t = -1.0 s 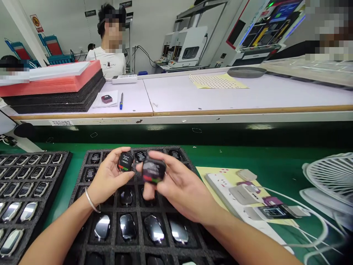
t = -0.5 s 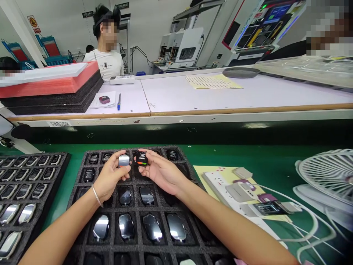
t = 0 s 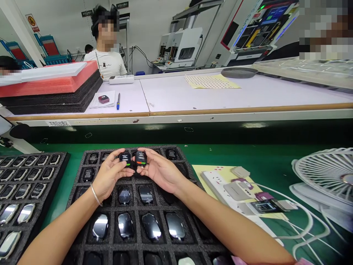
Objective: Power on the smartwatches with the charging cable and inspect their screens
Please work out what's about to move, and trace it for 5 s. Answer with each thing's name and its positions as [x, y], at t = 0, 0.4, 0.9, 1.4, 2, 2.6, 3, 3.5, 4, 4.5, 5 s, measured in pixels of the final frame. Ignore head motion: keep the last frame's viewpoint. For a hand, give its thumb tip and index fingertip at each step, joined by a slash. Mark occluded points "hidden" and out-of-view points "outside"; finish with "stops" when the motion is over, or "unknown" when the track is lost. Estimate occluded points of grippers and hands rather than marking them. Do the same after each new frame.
black smartwatch: [125, 158] [125, 158] [125, 158] [125, 159] [125, 159] [124, 160] [128, 160] [128, 162] [127, 149] [121, 66] [123, 43]
dark purple smartwatch: [141, 158] [141, 159] [140, 158] [140, 159] [140, 159] [139, 159] [141, 159] [143, 160] [142, 147] [149, 59] [159, 32]
left hand: [130, 161]/[125, 150] [129, 166]/[125, 150] [130, 168]/[126, 149] [130, 168]/[126, 149] [129, 169]/[126, 149] [131, 168]/[127, 150] [130, 166]/[128, 150] [129, 166]/[129, 153] [126, 151]/[128, 137] [127, 77]/[122, 46] [139, 61]/[122, 11]
right hand: [144, 151]/[138, 150] [140, 164]/[138, 151] [141, 167]/[137, 151] [142, 168]/[137, 152] [141, 167]/[136, 152] [140, 167]/[136, 152] [140, 166]/[138, 151] [140, 166]/[138, 152] [145, 142]/[138, 138] [150, 61]/[144, 44] [160, 54]/[155, 7]

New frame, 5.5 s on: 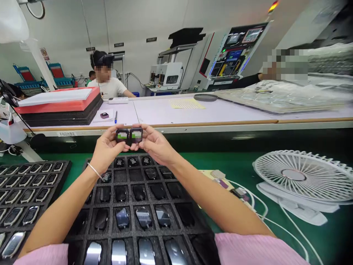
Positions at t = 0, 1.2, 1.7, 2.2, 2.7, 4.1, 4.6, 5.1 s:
black smartwatch: [122, 136] [126, 160] [125, 160] [126, 161] [123, 165] [122, 175] [122, 175] hidden
dark purple smartwatch: [136, 135] [136, 159] [136, 159] [137, 160] [134, 162] [137, 174] hidden hidden
black smartwatch: [151, 174] hidden hidden hidden hidden [124, 152] [116, 159] [118, 159]
dark purple smartwatch: [166, 172] [166, 172] [166, 172] [166, 172] [166, 172] [147, 155] [125, 161] [129, 159]
left hand: [128, 143]/[123, 125] [127, 162]/[127, 154] [126, 164]/[126, 154] [126, 162]/[127, 155] [126, 173]/[125, 161] [131, 151]/[127, 149] [120, 162]/[118, 156] [122, 163]/[121, 155]
right hand: [137, 145]/[133, 126] [135, 163]/[133, 154] [137, 166]/[133, 155] [135, 163]/[133, 156] [136, 172]/[131, 156] [143, 154]/[142, 151] [127, 163]/[123, 156] [131, 161]/[126, 154]

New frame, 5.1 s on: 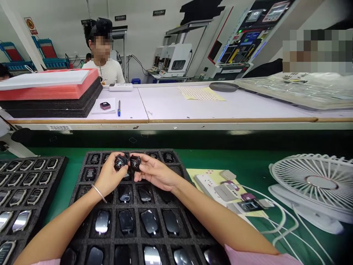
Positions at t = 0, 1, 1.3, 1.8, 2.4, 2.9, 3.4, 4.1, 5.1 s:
black smartwatch: [121, 162] [124, 173] [124, 173] [124, 173] [124, 173] [124, 173] [123, 170] [128, 171] [129, 172]
dark purple smartwatch: [135, 163] [138, 174] [138, 175] [138, 175] [139, 175] [139, 175] [140, 171] [143, 169] [144, 171]
left hand: [126, 166]/[124, 156] [130, 178]/[129, 166] [130, 177]/[129, 166] [130, 178]/[129, 167] [131, 178]/[129, 166] [131, 178]/[129, 166] [133, 173]/[128, 163] [132, 175]/[129, 163] [133, 176]/[131, 166]
right hand: [139, 167]/[130, 155] [142, 180]/[133, 166] [142, 180]/[132, 166] [143, 181]/[132, 166] [144, 181]/[133, 167] [144, 180]/[133, 166] [144, 174]/[133, 162] [142, 172]/[138, 161] [141, 176]/[137, 163]

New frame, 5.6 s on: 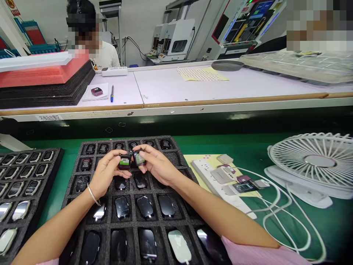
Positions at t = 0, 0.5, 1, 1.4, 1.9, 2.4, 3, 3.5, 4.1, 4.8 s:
black smartwatch: [125, 161] [126, 162] [125, 162] [125, 160] [121, 170] [113, 194] [119, 156] stops
left hand: [124, 157]/[125, 154] [126, 163]/[126, 155] [125, 163]/[126, 155] [128, 164]/[126, 151] outside/[158, 217] [126, 218]/[121, 157] [121, 157]/[118, 143] [123, 159]/[119, 146] [124, 165]/[119, 145] [126, 166]/[120, 146]
right hand: [138, 153]/[133, 151] [134, 159]/[133, 151] [136, 161]/[133, 152] [135, 161]/[132, 150] [138, 174]/[129, 149] unknown

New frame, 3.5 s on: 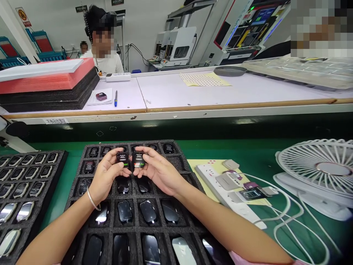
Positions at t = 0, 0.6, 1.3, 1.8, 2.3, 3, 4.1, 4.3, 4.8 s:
black smartwatch: [122, 159] [123, 159] [123, 160] [123, 160] [123, 160] [126, 160] [121, 128] [113, 90] [105, 32]
dark purple smartwatch: [138, 158] [138, 159] [138, 159] [138, 159] [138, 158] [140, 158] [138, 124] [136, 84] [139, 18]
left hand: [126, 162]/[123, 149] [127, 168]/[123, 148] [129, 169]/[124, 149] [128, 170]/[124, 149] [129, 170]/[124, 149] [129, 167]/[125, 149] [118, 122]/[120, 118] [111, 83]/[113, 76] [118, 51]/outside
right hand: [142, 156]/[136, 150] [140, 167]/[136, 151] [140, 167]/[136, 150] [140, 168]/[136, 150] [142, 169]/[136, 150] [138, 166]/[136, 150] [142, 113]/[134, 116] [140, 67]/[133, 71] [141, 45]/outside

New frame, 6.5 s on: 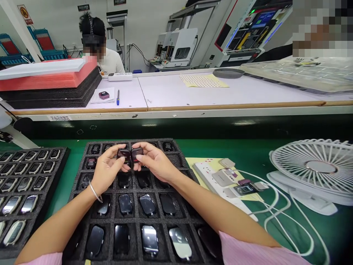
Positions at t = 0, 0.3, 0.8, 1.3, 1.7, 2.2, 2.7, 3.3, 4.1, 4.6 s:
black smartwatch: [124, 156] [124, 157] [123, 158] [122, 155] [125, 157] [124, 156] [125, 158] [159, 158] [156, 162] [156, 162]
dark purple smartwatch: [137, 155] [137, 155] [137, 157] [138, 155] [140, 155] [139, 154] [141, 153] [185, 152] [173, 162] [173, 162]
black smartwatch: [85, 181] [85, 181] [85, 181] [85, 181] [85, 181] [85, 181] [85, 181] [85, 181] [87, 181] [91, 164]
left hand: [127, 158]/[125, 146] [125, 159]/[125, 146] [124, 158]/[125, 148] [123, 155]/[122, 147] [125, 154]/[124, 147] [127, 162]/[124, 148] [132, 160]/[127, 151] [162, 165]/[160, 153] [88, 181]/[83, 177] [97, 167]/[95, 163]
right hand: [136, 157]/[133, 148] [137, 160]/[133, 149] [137, 162]/[132, 150] [139, 156]/[135, 148] [140, 153]/[135, 148] [140, 161]/[136, 147] [141, 156]/[137, 147] [180, 159]/[176, 144] [119, 183]/[116, 176] [109, 192]/[107, 187]

